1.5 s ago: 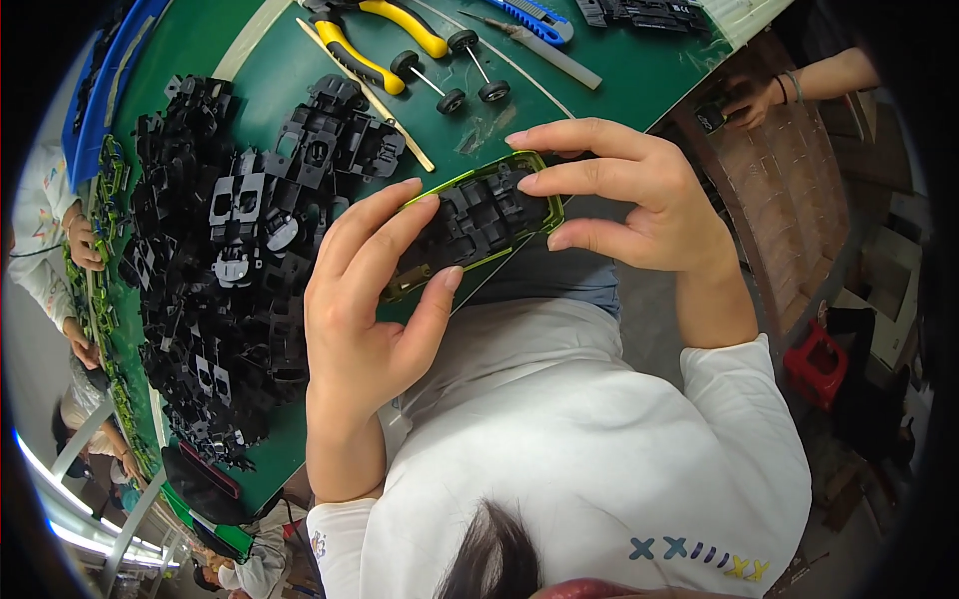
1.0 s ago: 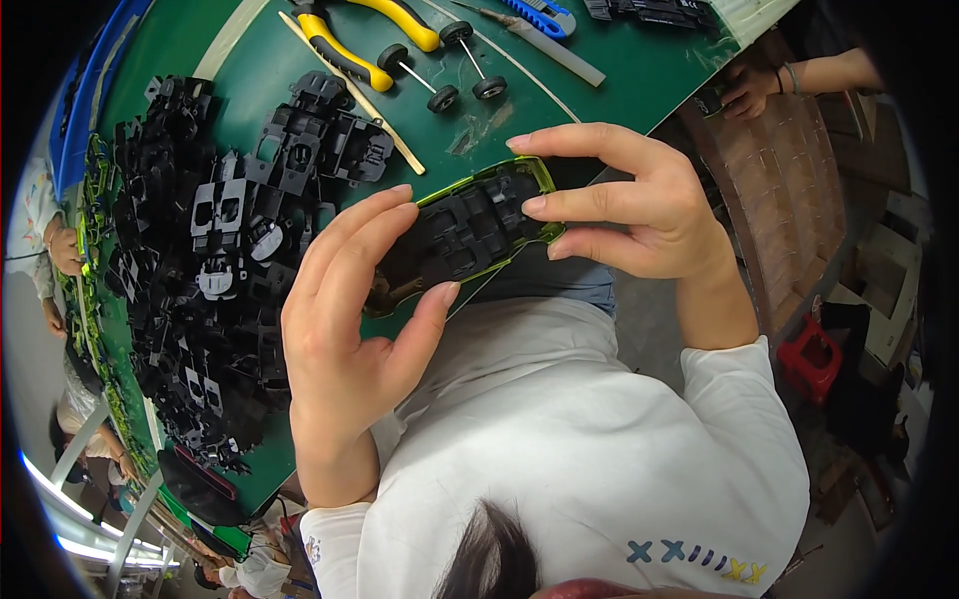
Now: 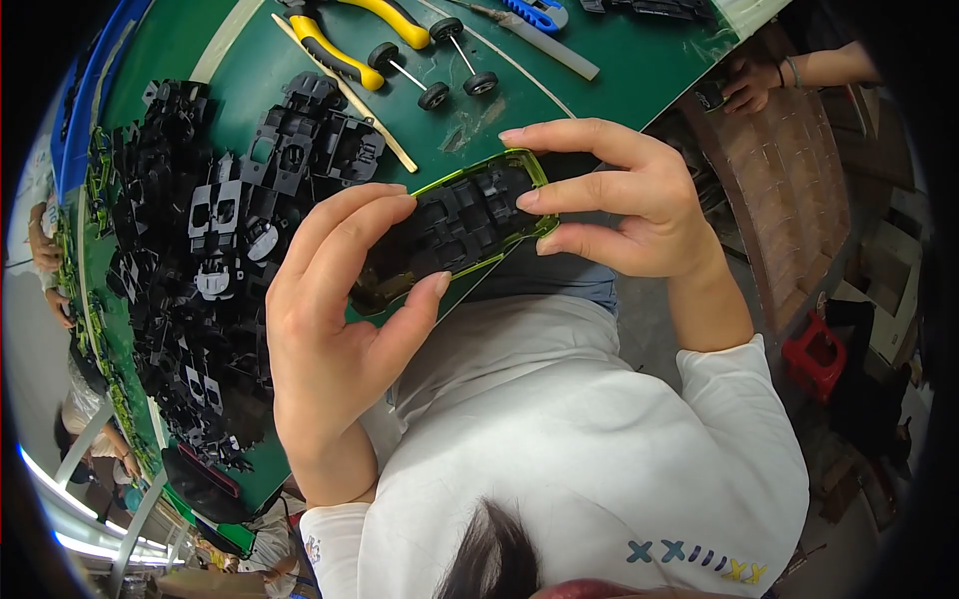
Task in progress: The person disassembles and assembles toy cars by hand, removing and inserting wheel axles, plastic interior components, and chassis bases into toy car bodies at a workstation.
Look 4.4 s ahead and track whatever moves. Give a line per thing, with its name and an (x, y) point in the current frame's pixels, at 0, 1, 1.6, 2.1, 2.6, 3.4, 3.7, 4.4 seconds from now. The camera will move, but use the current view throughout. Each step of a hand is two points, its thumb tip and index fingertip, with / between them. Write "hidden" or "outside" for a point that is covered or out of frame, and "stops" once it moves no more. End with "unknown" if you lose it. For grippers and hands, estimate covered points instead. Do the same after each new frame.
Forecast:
left hand: (422, 279)/(404, 208) (419, 278)/(401, 207) (416, 269)/(399, 214) (442, 298)/(373, 198) (433, 282)/(344, 183) (433, 281)/(346, 186) (434, 282)/(343, 191) (431, 280)/(322, 181)
right hand: (552, 252)/(534, 203) (550, 247)/(523, 197) (541, 239)/(526, 200) (540, 237)/(528, 171) (522, 279)/(506, 223) (495, 278)/(449, 265) (486, 278)/(451, 264) (521, 236)/(433, 186)

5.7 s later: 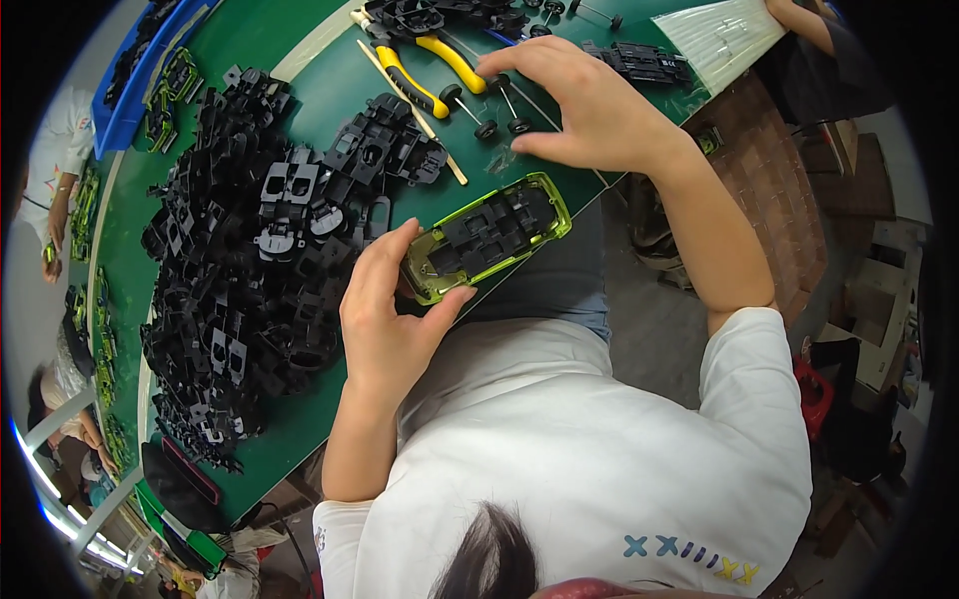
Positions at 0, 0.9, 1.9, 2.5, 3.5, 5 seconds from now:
green toy car body with black interior: (485, 237) (485, 240) (465, 264) (479, 241) (472, 245) (473, 253)
metal axle with black wheels: (509, 103) (536, 212) hidden (523, 216) hidden hidden
metal axle with black wheels: (468, 112) (468, 112) (437, 267) (430, 271) hidden (446, 272)
black toy car chassis base: (641, 63) (641, 63) (641, 63) (641, 63) (472, 257) (476, 257)
left hand: (459, 289)/(414, 222) (460, 291)/(413, 219) (455, 296)/(372, 201) (446, 297)/(372, 208) (453, 295)/(368, 203) (449, 271)/(428, 235)
right hand: (521, 128)/(491, 71) (560, 219)/(523, 129) (472, 289)/(412, 238) (657, 86)/(650, 31) (529, 264)/(486, 230) (530, 270)/(490, 227)

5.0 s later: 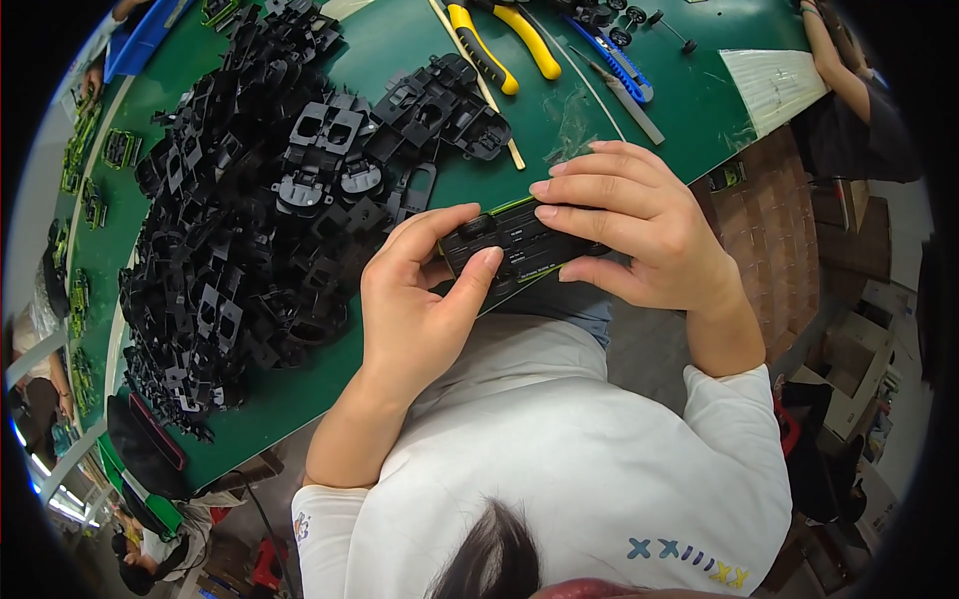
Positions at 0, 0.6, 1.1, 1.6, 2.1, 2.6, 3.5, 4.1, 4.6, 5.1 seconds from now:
green toy car body with black interior: (521, 240) (517, 237) (526, 228) (534, 257) (539, 255) (526, 291) (502, 288) (459, 254) (453, 256) (462, 261)
metal axle with black wheels: hidden hidden hidden (582, 227) (554, 208) (530, 243) (500, 234) (438, 197) stops
metal axle with black wheels: (491, 255) (486, 249) (485, 269) (483, 290) (504, 321) (525, 352) (509, 353) (486, 318) (477, 316) (488, 316)
black toy car chassis base: (523, 244) (517, 240) (527, 231) (539, 259) (540, 258) (528, 295) (503, 292) (460, 256) (454, 258) (464, 263)
left hand: (491, 254)/(474, 211) (491, 247)/(465, 198) (480, 249)/(459, 199) (528, 263)/(513, 243) (532, 283)/(513, 246) (515, 298)/(516, 249) (510, 304)/(504, 250) (467, 266)/(457, 220) (445, 260)/(448, 220) (449, 253)/(464, 226)
right hand: (575, 268)/(553, 217) (559, 270)/(531, 195) (596, 267)/(600, 155) (593, 257)/(588, 171) (560, 265)/(569, 185) (533, 292)/(521, 250) (628, 311)/(601, 193) (688, 431)/(568, 307) (681, 380)/(595, 319) (495, 360)/(493, 360)

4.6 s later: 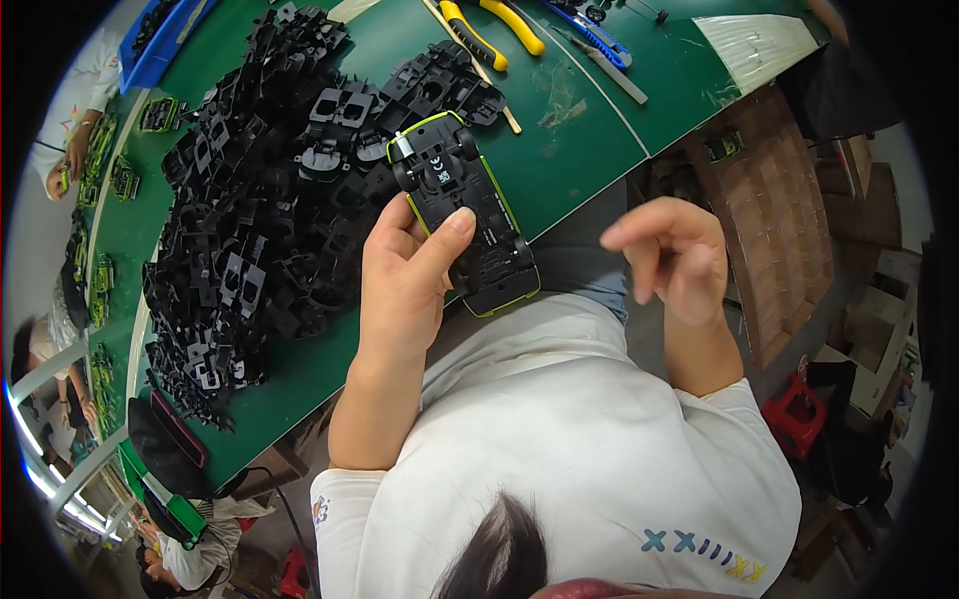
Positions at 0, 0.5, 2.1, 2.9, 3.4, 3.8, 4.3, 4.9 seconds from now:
green toy car body with black interior: (465, 213) (472, 207) (481, 221) (538, 301) hidden hidden hidden hidden
metal axle with black wheels: (436, 160) (440, 154) (463, 166) hidden hidden hidden hidden hidden
black toy car chassis base: (466, 214) (475, 213) (485, 223) (543, 307) (715, 19) outside hidden hidden
left hand: (457, 213)/(459, 183) (460, 203)/(473, 185) (489, 223)/(477, 188) (541, 326)/(527, 213) (433, 199)/(449, 147) (494, 214)/(488, 159) (521, 227)/(510, 180) (526, 245)/(529, 184)
right hand: (693, 293)/(603, 252) (511, 302)/(510, 310) (689, 353)/(574, 223) (568, 286)/(541, 235) (768, 36)/(749, 27) outside outside outside

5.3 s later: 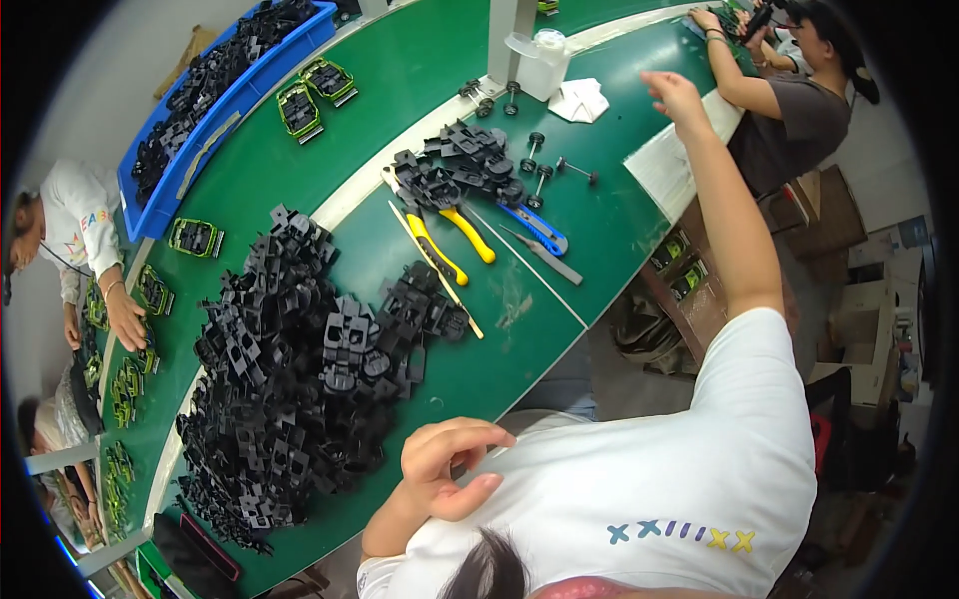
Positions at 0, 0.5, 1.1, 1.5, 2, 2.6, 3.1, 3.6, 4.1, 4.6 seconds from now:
black plastic car interior piece: hidden hidden (468, 147) (464, 417) (454, 416) (450, 417) (450, 416) (451, 416) (457, 421) (479, 437)
left hand: (495, 471)/(497, 430) (486, 484)/(491, 475) (459, 442)/(462, 433) (396, 423)/(429, 377) (443, 420)/(443, 395) (435, 420)/(443, 396) (433, 419)/(441, 395) (434, 417)/(442, 395) (456, 442)/(439, 409) (452, 455)/(459, 440)
right hand: (637, 72)/(641, 78) (562, 229)/(568, 206) (466, 165)/(500, 123) (505, 418)/(481, 367) (486, 401)/(480, 388) (485, 396)/(476, 395) (487, 392)/(479, 393) (487, 389)/(480, 392) (495, 414)/(482, 387) (520, 425)/(499, 418)

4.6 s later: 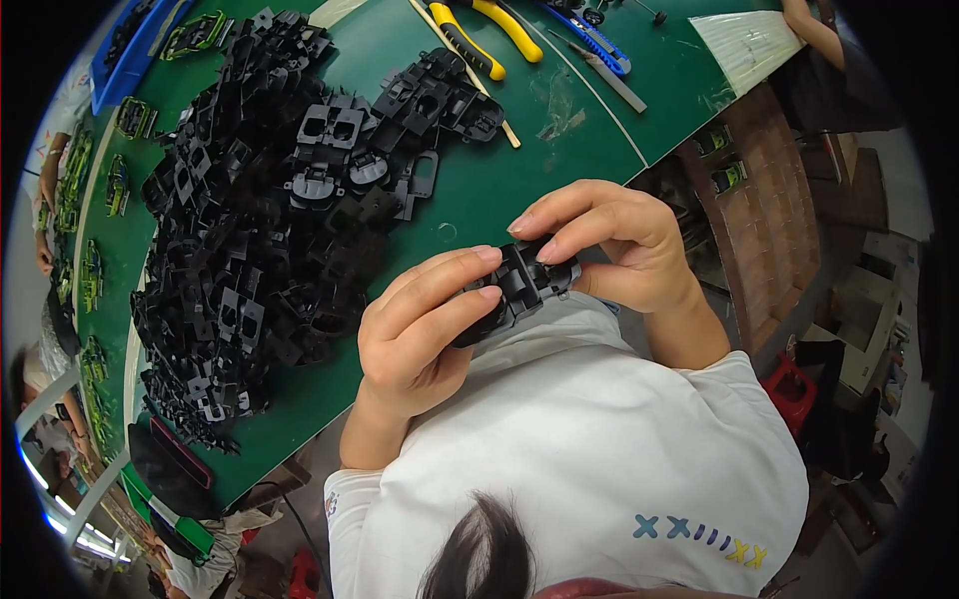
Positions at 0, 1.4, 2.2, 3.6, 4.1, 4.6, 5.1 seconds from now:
black plastic car interior piece: (512, 288) (483, 260) (484, 257) (487, 251) (494, 253) (486, 241) (447, 224)
left hand: (468, 313)/(487, 287) (469, 273)/(469, 224) (469, 268)/(468, 224) (483, 277)/(465, 224) (490, 281)/(472, 226) (472, 265)/(466, 217) (383, 249)/(416, 198)
right hand: (565, 279)/(548, 260) (541, 239)/(515, 234) (545, 217)/(518, 222) (540, 238)/(521, 199) (544, 244)/(529, 202) (529, 236)/(508, 199) (496, 214)/(482, 184)

